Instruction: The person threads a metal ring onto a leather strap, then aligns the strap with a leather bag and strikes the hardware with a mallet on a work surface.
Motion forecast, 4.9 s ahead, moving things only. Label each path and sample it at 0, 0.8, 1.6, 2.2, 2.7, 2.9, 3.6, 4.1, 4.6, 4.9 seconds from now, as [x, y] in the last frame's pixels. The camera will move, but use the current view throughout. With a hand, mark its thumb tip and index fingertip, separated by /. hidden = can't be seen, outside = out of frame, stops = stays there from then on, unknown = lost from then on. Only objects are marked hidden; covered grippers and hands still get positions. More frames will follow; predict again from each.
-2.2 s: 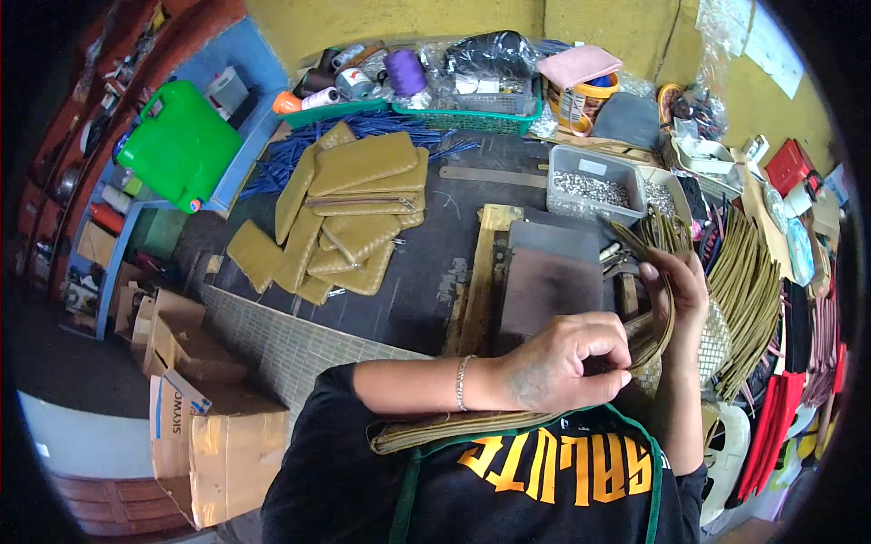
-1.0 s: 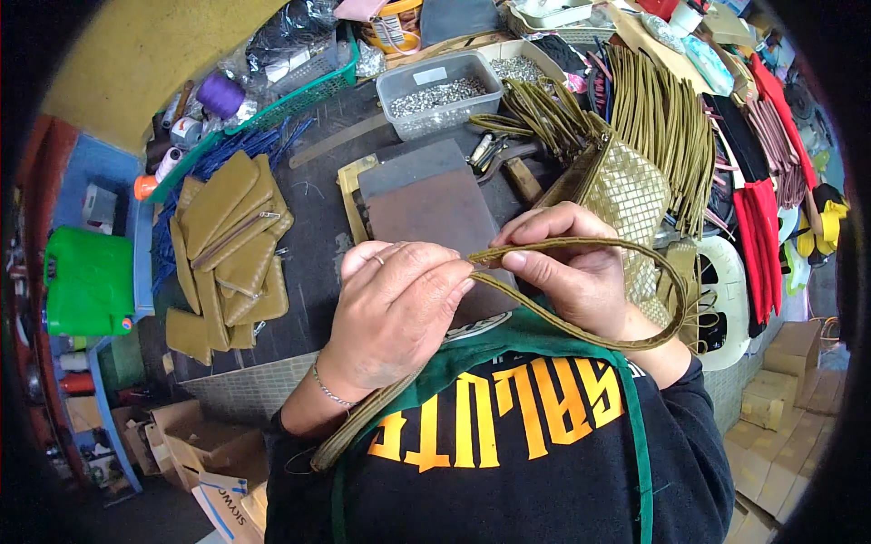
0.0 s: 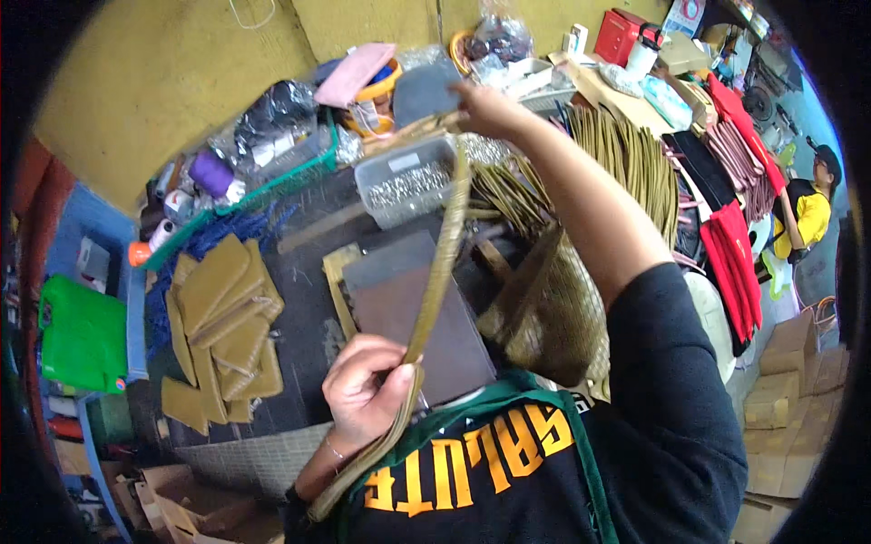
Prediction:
olive leather strap: [444, 258] [384, 279] [430, 287] [490, 289] [495, 334] [458, 342] [385, 343] [430, 293] [398, 293] [394, 288]
olive zippered pouch: [365, 462] [351, 433] [396, 487] [459, 505] [455, 526] [416, 530] [333, 502] [381, 466] [410, 441] [408, 431]
small metal rivet: hidden hidden [443, 340] hidden hidden hidden [416, 378] hidden hidden hidden
left hand: [411, 366]/[406, 364] [378, 346]/[375, 346] [434, 346]/[426, 339] [494, 361]/[481, 351] [486, 391]/[483, 385] [454, 400]/[449, 394] [378, 398]/[372, 392] [416, 351]/[413, 346] [404, 355]/[401, 350] [394, 355]/[393, 349]
right hand: [452, 125]/[457, 105] [492, 152]/[498, 147] [455, 334]/[443, 324] [500, 351]/[498, 337] [503, 384]/[504, 356] [471, 400]/[471, 381] [429, 374]/[418, 371] [472, 325]/[464, 322] [574, 194]/[568, 185] [542, 170]/[543, 170]

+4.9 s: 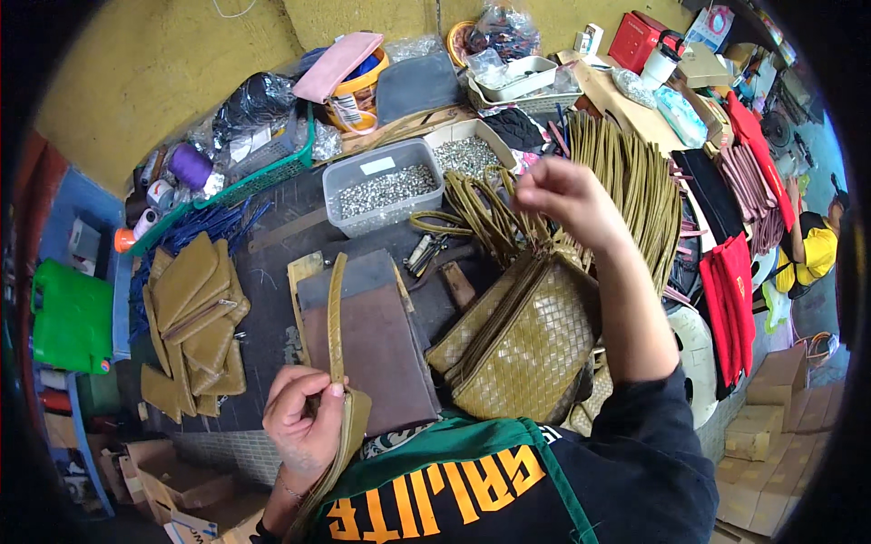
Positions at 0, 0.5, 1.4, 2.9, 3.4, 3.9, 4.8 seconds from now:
olive leather strap: [335, 317] [325, 315] [334, 322] [348, 318] [354, 319] [356, 318] [381, 299]
olive zippered pouch: [336, 462] [336, 441] [337, 461] [326, 503] [327, 510] [329, 497] [341, 480]
left hand: [330, 386]/[328, 381] [326, 393]/[322, 387] [327, 395]/[328, 391] [355, 381]/[347, 375] [361, 383]/[351, 378] [362, 383]/[353, 378] [348, 391]/[341, 386]
right hand: [517, 193]/[520, 191] [489, 154]/[486, 151] [495, 116]/[485, 111] [379, 358]/[369, 352] [382, 369]/[377, 359] [373, 378]/[372, 372] [362, 389]/[351, 362]

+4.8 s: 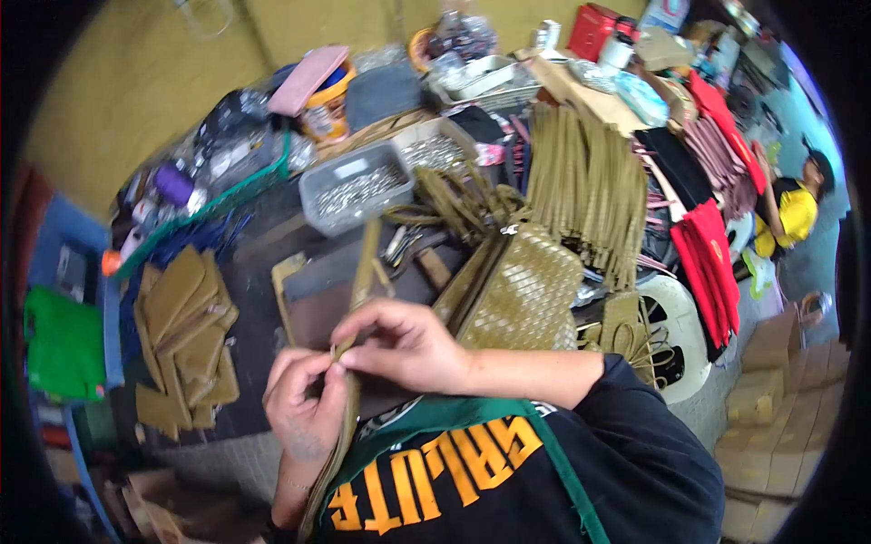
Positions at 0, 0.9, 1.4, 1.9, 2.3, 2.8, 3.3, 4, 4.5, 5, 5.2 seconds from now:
olive leather strap: [365, 272] [407, 295] [430, 290] [438, 289] [436, 275] [582, 293] [584, 344] [586, 374] [606, 352] [586, 310] [589, 345]
olive zippered pouch: [336, 456] [320, 491] [333, 498] [340, 500] [342, 510] [332, 489] [331, 490] [332, 491] [327, 492] [332, 493] [334, 496]
left hand: [338, 364]/[331, 358] [365, 369]/[349, 364] [372, 370]/[360, 369] [389, 382]/[382, 387] [408, 409]/[402, 411] [424, 390]/[419, 382] [406, 393]/[405, 380] [411, 396]/[402, 381] [411, 392]/[404, 367] [420, 394]/[411, 375] [413, 390]/[407, 377]
right hand: [351, 359]/[339, 332] [367, 351]/[364, 312] [380, 355]/[356, 301] [405, 360]/[364, 333] [457, 203]/[433, 177] [472, 265]/[463, 248] [440, 356]/[444, 340] [432, 377]/[436, 366] [421, 388]/[425, 359] [433, 380]/[428, 353] [431, 381]/[421, 360]

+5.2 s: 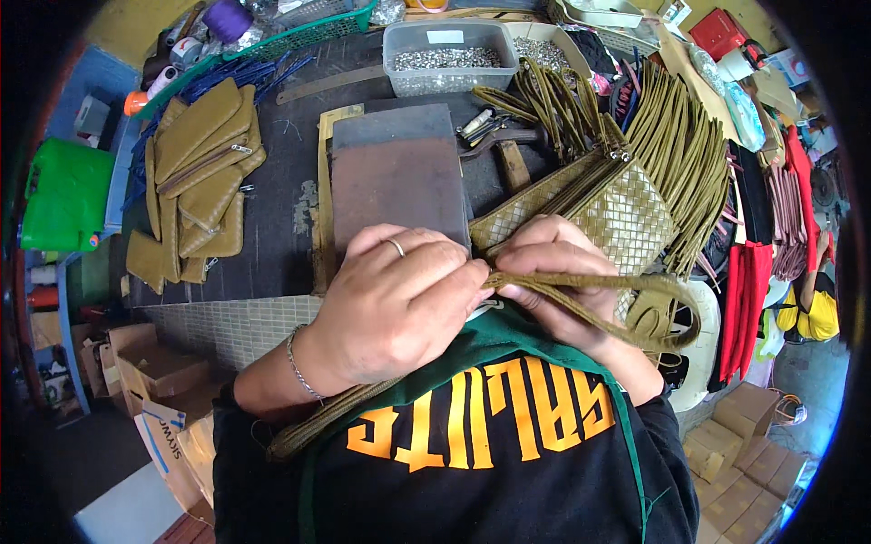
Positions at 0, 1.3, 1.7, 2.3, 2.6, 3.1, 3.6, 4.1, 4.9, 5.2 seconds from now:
olive leather strap: [691, 310] [628, 227] [638, 266] [637, 347] [639, 355] [638, 376] [681, 267] [711, 221] [640, 177] [575, 238]
olive zippered pouch: [331, 411] [303, 397] [288, 405] [292, 417] [293, 417] [298, 422] [304, 419] [312, 423] [323, 422] [303, 420]
left hand: [467, 292]/[470, 274] [396, 293]/[401, 274] [404, 294]/[415, 280] [435, 308]/[435, 307] [438, 309]/[442, 308] [439, 318]/[447, 305] [432, 306]/[434, 275] [462, 297]/[444, 219] [449, 331]/[462, 311] [377, 345]/[393, 324]
right hand: [497, 288]/[499, 257] [462, 80]/[466, 81] [460, 37]/[462, 41] [468, 289]/[456, 281] [477, 301]/[464, 292] [481, 315]/[469, 308] [446, 300]/[444, 268] [441, 273]/[441, 246] [531, 267]/[526, 238] [503, 268]/[512, 247]

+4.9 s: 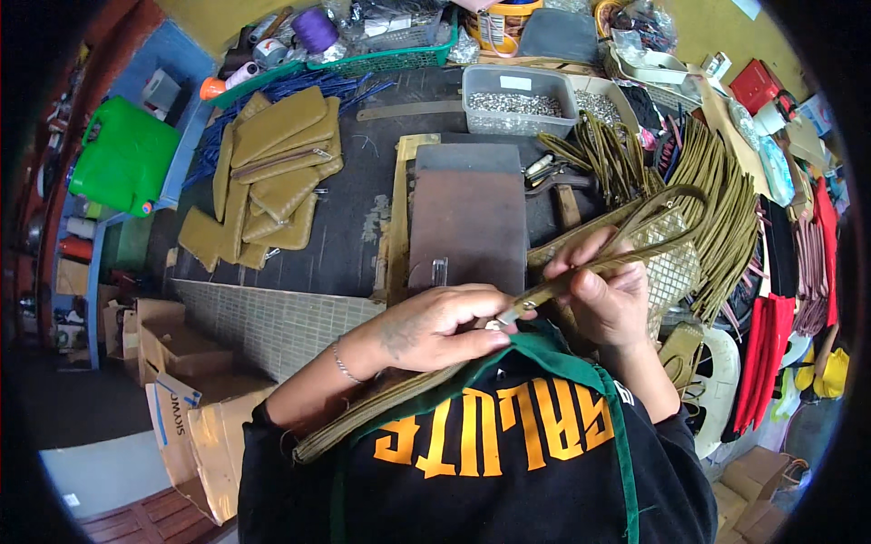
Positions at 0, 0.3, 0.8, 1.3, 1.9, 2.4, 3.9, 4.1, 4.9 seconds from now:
olive leather strap: [667, 218] [613, 269] [536, 208] [507, 241] [466, 202] [464, 202] [488, 233] [482, 235] [438, 250]
olive zippered pouch: [374, 407] [353, 403] [326, 339] [320, 298] [323, 322] [317, 328] [317, 318] [307, 305] [306, 297]
stack of woven olive bags: [651, 258] [651, 258] [651, 258] [651, 258] [626, 260] [631, 252] [608, 211] stops
small pale cylindrical tool: [539, 166] [539, 166] [539, 166] [539, 166] [539, 166] [539, 166] [563, 143] hidden hidden
left hand: [504, 336]/[514, 324] [438, 343]/[450, 331] [413, 249]/[407, 263] [437, 278]/[434, 264] [420, 263]/[411, 261] [417, 263]/[403, 262] [414, 262]/[410, 258] [403, 253]/[405, 255] [398, 265]/[404, 258]
right hand: [580, 283]/[576, 261] [555, 286]/[563, 271] [535, 205]/[558, 183] [537, 243]/[587, 214] [643, 268]/[693, 263] [653, 306]/[683, 309] [584, 123]/[584, 122] [581, 155]/[581, 129] [469, 258]/[447, 237]

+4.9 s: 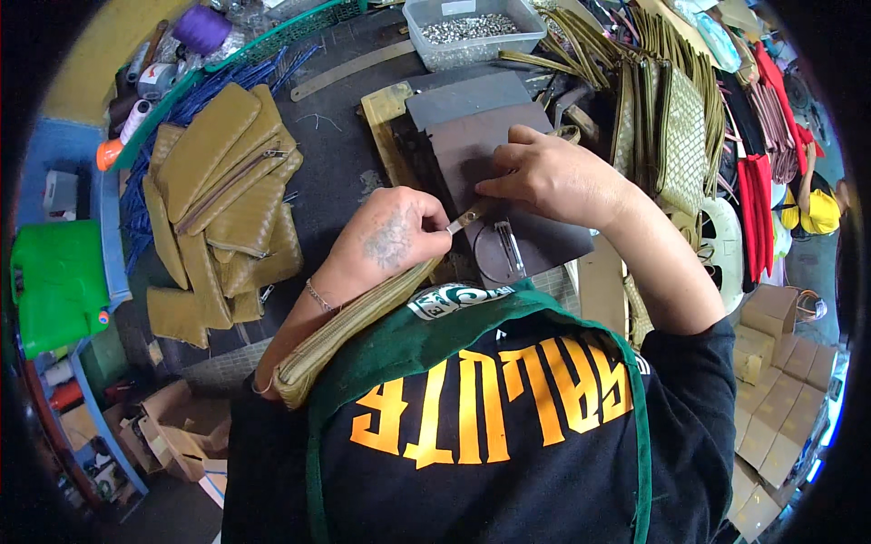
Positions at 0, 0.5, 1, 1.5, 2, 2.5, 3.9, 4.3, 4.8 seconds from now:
olive leather strap: [480, 207] [494, 206] [546, 123] [564, 145] [579, 157] [520, 179] [511, 199] [499, 201] [499, 199]
olive zippered pouch: [351, 324] [357, 316] [352, 311] [360, 317] [367, 337] [360, 337] [373, 329] [363, 326] [364, 332]
left hand: [444, 240]/[440, 229] [452, 229]/[448, 228] [453, 221]/[448, 221] [457, 225]/[449, 215] [466, 220]/[460, 212] [470, 220]/[467, 212] [476, 211]/[472, 199] [455, 225]/[447, 209] [475, 222]/[468, 209]
right hand: [517, 204]/[486, 189] [523, 210]/[502, 190] [509, 197]/[483, 186] [503, 216]/[495, 207] [505, 216]/[503, 207] [536, 186]/[507, 154] [544, 196]/[525, 171] [536, 196]/[518, 185] [532, 190]/[516, 177]

